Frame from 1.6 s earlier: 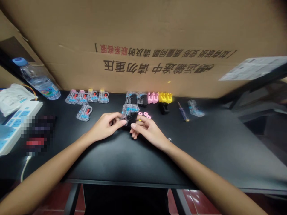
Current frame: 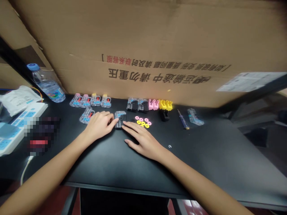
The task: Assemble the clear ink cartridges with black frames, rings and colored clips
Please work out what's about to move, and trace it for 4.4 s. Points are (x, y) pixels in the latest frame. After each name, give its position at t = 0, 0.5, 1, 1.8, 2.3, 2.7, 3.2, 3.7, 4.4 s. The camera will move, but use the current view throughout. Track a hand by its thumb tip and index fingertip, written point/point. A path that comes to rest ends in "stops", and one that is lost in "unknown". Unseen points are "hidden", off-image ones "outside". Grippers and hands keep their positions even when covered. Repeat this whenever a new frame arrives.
clear cartridge with black frame: (121, 119) (120, 110) (120, 104) stops
clear cartridge with black tip: (87, 115) (87, 115) (86, 117) (84, 119) (113, 122) (113, 124) (113, 123) hidden hidden
black plastic frame: (165, 115) (165, 115) (165, 115) (165, 115) (166, 114) (163, 114) (141, 123) (126, 130) (126, 127)
clear cartridge with yellow tip: (106, 102) (105, 107) (97, 112) (95, 115) stops
left hand: (117, 119)/(112, 123) (110, 117)/(110, 113) (103, 115)/(103, 115) (88, 117)/(84, 116) (117, 123)/(116, 119) (113, 116)/(109, 113) (117, 120)/(116, 115) (128, 139)/(130, 123) (128, 138)/(129, 119)
right hand: (126, 140)/(120, 127) (123, 131)/(118, 116) (124, 121)/(122, 107) (143, 124)/(137, 116) (165, 113)/(165, 111) (163, 116)/(167, 119) (143, 123)/(146, 126) (135, 127)/(134, 126) (133, 132)/(129, 132)

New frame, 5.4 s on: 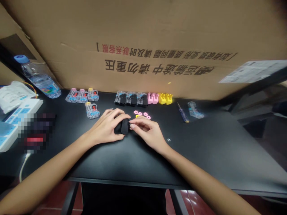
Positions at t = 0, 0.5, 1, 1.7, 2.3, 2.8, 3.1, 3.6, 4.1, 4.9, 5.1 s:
clear cartridge with black tip: hidden hidden hidden hidden (113, 118) (119, 123) (119, 121) (121, 125) (124, 123) stops
black plastic frame: (125, 126) (126, 126) (127, 124) (141, 120) (137, 124) (138, 123) (137, 122) (137, 123) stops
black ring: (130, 125) (130, 124) (130, 121) (135, 119) hidden hidden hidden hidden hidden hidden hidden
left hand: (122, 132)/(131, 119) (124, 131)/(133, 118) (128, 132)/(130, 117) (127, 128)/(128, 121) (116, 122)/(115, 110) (122, 127)/(121, 119) (125, 129)/(121, 121) (127, 135)/(125, 124) (125, 131)/(124, 123) (127, 130)/(120, 124) (127, 131)/(121, 124)
right hand: (130, 126)/(129, 123) (130, 124)/(134, 123) (131, 123)/(133, 117) (136, 121)/(136, 117) (131, 125)/(132, 122) (131, 125)/(132, 123) (131, 125)/(132, 122) (130, 126)/(131, 122) stops

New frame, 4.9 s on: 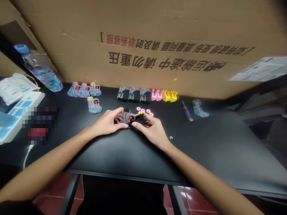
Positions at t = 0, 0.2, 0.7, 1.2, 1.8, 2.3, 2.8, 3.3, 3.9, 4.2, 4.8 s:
clear cartridge with black tip: (127, 118) (127, 118) (128, 118) (128, 114) (129, 110) (128, 112) (127, 117) (123, 121) (126, 116) stops
black plastic frame: (138, 120) (138, 120) (138, 120) (141, 117) (142, 116) (139, 117) (136, 120) stops
left hand: (129, 126)/(122, 119) (129, 127)/(123, 119) (129, 127)/(125, 120) (131, 124)/(124, 116) (132, 119)/(128, 111) (127, 119)/(128, 111) (126, 121)/(130, 112) (124, 125)/(126, 120) (126, 123)/(126, 114) (128, 124)/(127, 116) (129, 125)/(129, 115)
right hand: (132, 123)/(132, 117) (131, 122)/(132, 118) (131, 124)/(132, 118) (134, 119)/(134, 112) (136, 120)/(138, 112) (135, 121)/(137, 116) (134, 124)/(132, 123) (136, 125)/(135, 124) (133, 123)/(135, 116) stops

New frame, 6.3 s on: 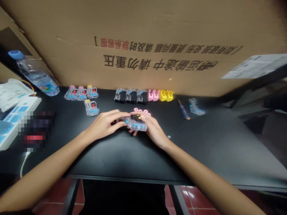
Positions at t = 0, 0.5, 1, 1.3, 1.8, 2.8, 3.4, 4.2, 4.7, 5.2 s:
clear cartridge with black tip: (135, 124) (128, 108) (128, 107) (121, 103) (106, 99) (105, 98) (108, 98) (109, 92) stops
black plastic frame: (136, 119) (137, 111) (133, 112) (127, 109) (108, 104) (110, 103) (111, 103) (112, 95) stops
clear cartridge with yellow tip: (91, 107) (91, 107) (91, 107) (91, 107) (91, 107) (91, 107) (91, 107) (91, 107) (91, 103) (105, 107)
left hand: (124, 122)/(131, 116) (124, 113)/(119, 120) (125, 119)/(120, 123) (122, 114)/(114, 121) (105, 102)/(97, 111) (108, 109)/(108, 109) (108, 108)/(109, 106) (113, 112)/(112, 97) (105, 109)/(99, 114) (117, 119)/(114, 121)
right hand: (139, 115)/(130, 114) (141, 112)/(140, 116) (134, 117)/(138, 125) (130, 122)/(126, 118) (130, 123)/(128, 127) (129, 125)/(127, 129) (129, 126)/(127, 129) (128, 126)/(126, 129) (137, 119)/(133, 121) (167, 101)/(170, 93)

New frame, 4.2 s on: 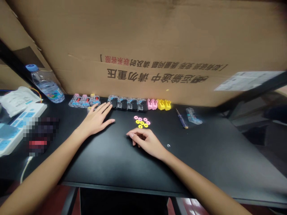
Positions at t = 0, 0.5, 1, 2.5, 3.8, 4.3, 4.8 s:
clear cartridge with yellow tip: (92, 109) (94, 110) (107, 115) (111, 113) stops
yellow plastic clip: (168, 105) (168, 105) (168, 104) (127, 129) (126, 133) (128, 135) (129, 128)
yellow ring: (140, 127) (140, 127) (140, 127) (131, 126) (131, 130) stops
left hand: (114, 119)/(113, 105) (106, 117)/(100, 121) (117, 126)/(115, 128) (127, 137)/(130, 120) (128, 141)/(131, 126) (129, 143)/(132, 127) (128, 138)/(131, 119)
right hand: (129, 134)/(126, 137) (136, 127)/(133, 129) (166, 110)/(168, 103) (137, 125)/(135, 120) (129, 130)/(131, 130) (137, 125)/(134, 124) (131, 133)/(131, 131)

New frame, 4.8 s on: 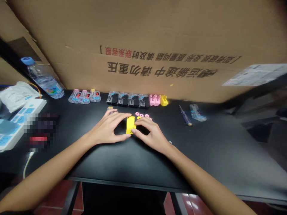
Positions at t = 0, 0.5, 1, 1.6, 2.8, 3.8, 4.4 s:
clear cartridge with yellow tip: (111, 109) (111, 109) (111, 109) (111, 109) (111, 109) (112, 116) (120, 121)
yellow plastic clip: (130, 125) (126, 122) (126, 125) (127, 125) (129, 126) (141, 123) (139, 126)
yellow ring: hidden (148, 122) (136, 127) (134, 130) (132, 132) hidden hidden
left hand: (129, 134)/(132, 116) (127, 132)/(128, 114) (128, 133)/(129, 117) (128, 134)/(130, 118) (129, 137)/(131, 117) (117, 117)/(118, 105) (120, 123)/(125, 110)
right hand: (132, 130)/(132, 127) (149, 116)/(147, 120) (138, 127)/(134, 125) (132, 130)/(134, 131) (133, 128)/(131, 128) (135, 125)/(134, 118) (133, 131)/(135, 125)

